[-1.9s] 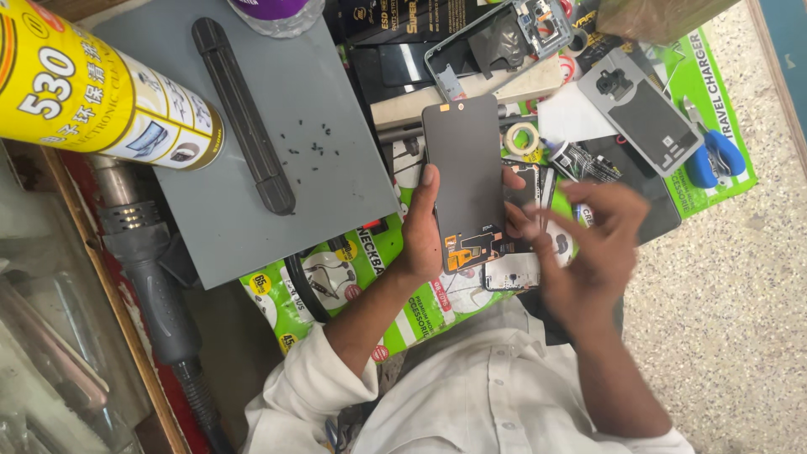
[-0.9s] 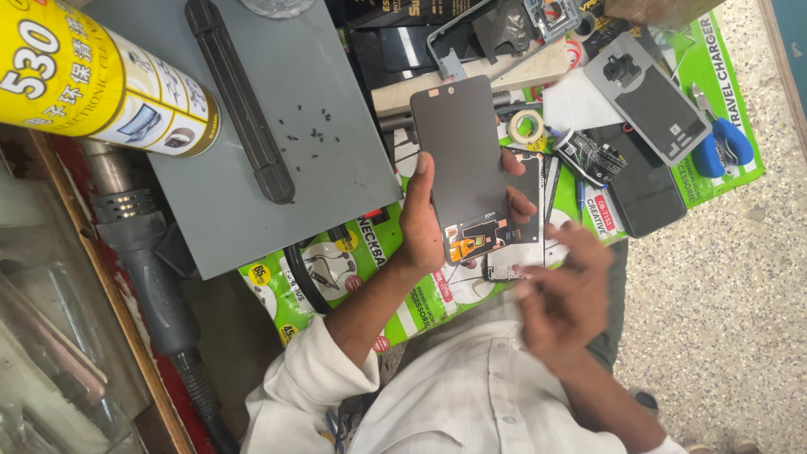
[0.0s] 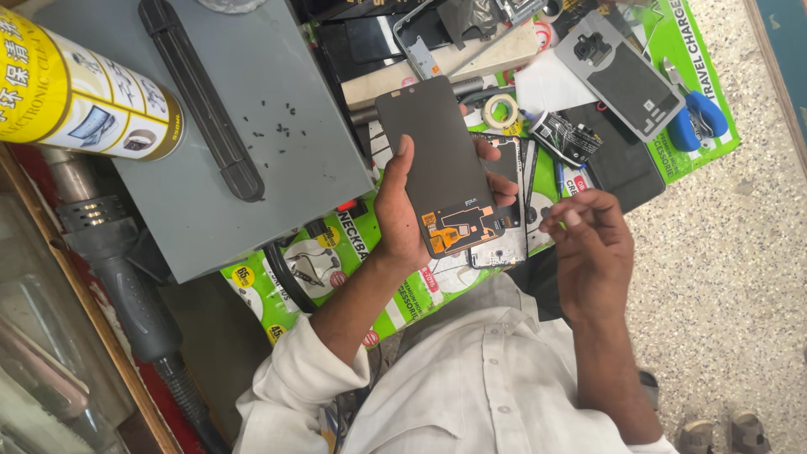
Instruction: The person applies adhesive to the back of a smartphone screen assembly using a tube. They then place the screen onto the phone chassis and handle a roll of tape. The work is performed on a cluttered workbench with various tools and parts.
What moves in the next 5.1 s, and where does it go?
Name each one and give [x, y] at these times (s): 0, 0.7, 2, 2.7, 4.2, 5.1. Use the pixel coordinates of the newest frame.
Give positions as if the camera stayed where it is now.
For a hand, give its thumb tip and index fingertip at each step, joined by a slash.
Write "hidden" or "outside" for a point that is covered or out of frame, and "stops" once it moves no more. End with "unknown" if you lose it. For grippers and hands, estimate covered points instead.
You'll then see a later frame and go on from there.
black phone screen assembly with orange flex cable: [440, 166] [419, 158] [418, 169] [440, 182] [454, 169] [461, 165]
white phone chassis: [502, 206] [506, 207] [432, 239] stops
left hand: [397, 136]/[463, 112] [418, 169]/[451, 117] [470, 194]/[429, 109] [463, 198]/[462, 120] [524, 220]/[464, 117] [560, 281]/[543, 273]
right hand: [573, 218]/[579, 203] [462, 252]/[547, 197] [514, 241]/[537, 194] [497, 204]/[481, 177] [519, 204]/[516, 168] [512, 163]/[541, 125]

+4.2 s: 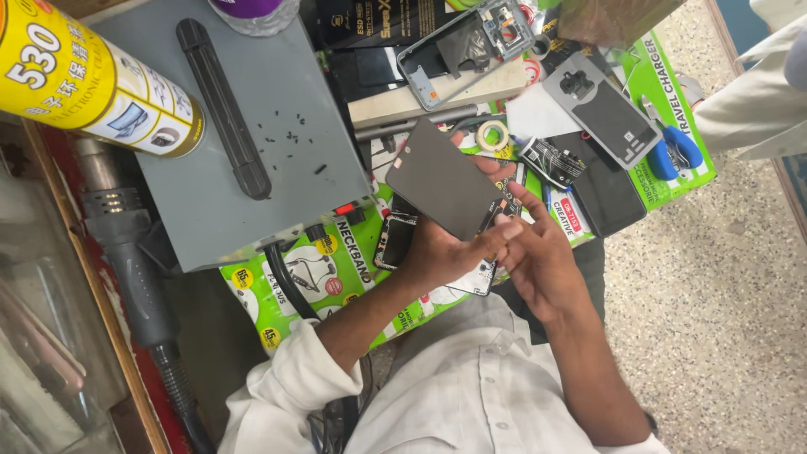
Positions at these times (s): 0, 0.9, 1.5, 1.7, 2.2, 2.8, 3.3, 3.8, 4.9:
small roll of cream tape: [492, 135] [492, 135] [492, 135] [494, 134] [584, 103] [667, 164] [630, 222] [687, 245] [631, 257]
left hand: [513, 227]/[460, 135] [548, 288]/[533, 281] [539, 282]/[529, 274] [535, 279]/[525, 274] [495, 216]/[496, 214] [507, 216]/[515, 208] [582, 233]/[583, 209] [628, 255]/[634, 231] [567, 265]/[583, 243]
right hand: [512, 219]/[511, 187] [508, 183]/[535, 150] [528, 161]/[534, 148] [501, 152]/[501, 138] [559, 142]/[563, 127] [627, 189]/[636, 173] [582, 243]/[596, 223] [625, 252]/[635, 245] [593, 271]/[612, 225]

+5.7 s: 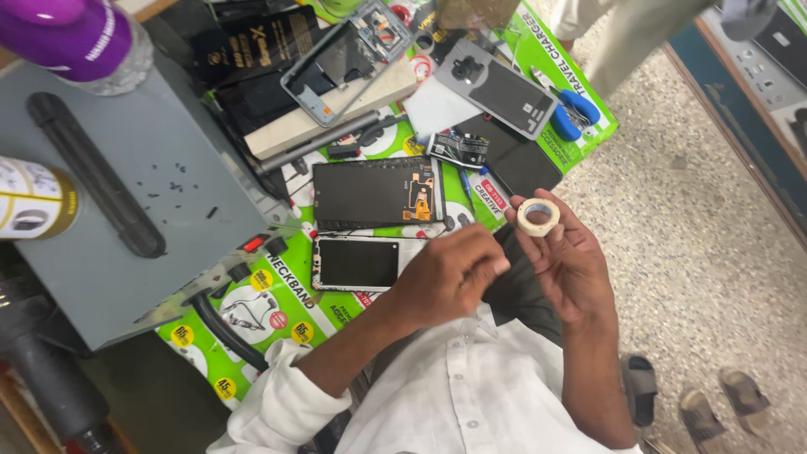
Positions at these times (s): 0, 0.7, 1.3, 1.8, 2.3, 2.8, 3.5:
small roll of cream tape: [538, 217] [516, 237] [517, 252] [539, 238] [524, 243] [533, 253] [504, 226]
left hand: [503, 265]/[491, 265] [502, 246]/[496, 206] [491, 253]/[503, 244] [537, 345]/[489, 314] [512, 263]/[506, 239] [513, 274]/[515, 248] [480, 244]/[494, 215]
right hand: [555, 226]/[538, 197] [524, 260]/[531, 223] [531, 269]/[529, 238] [560, 248]/[558, 224] [547, 253]/[535, 226] [560, 215]/[553, 213] [518, 234]/[523, 225]

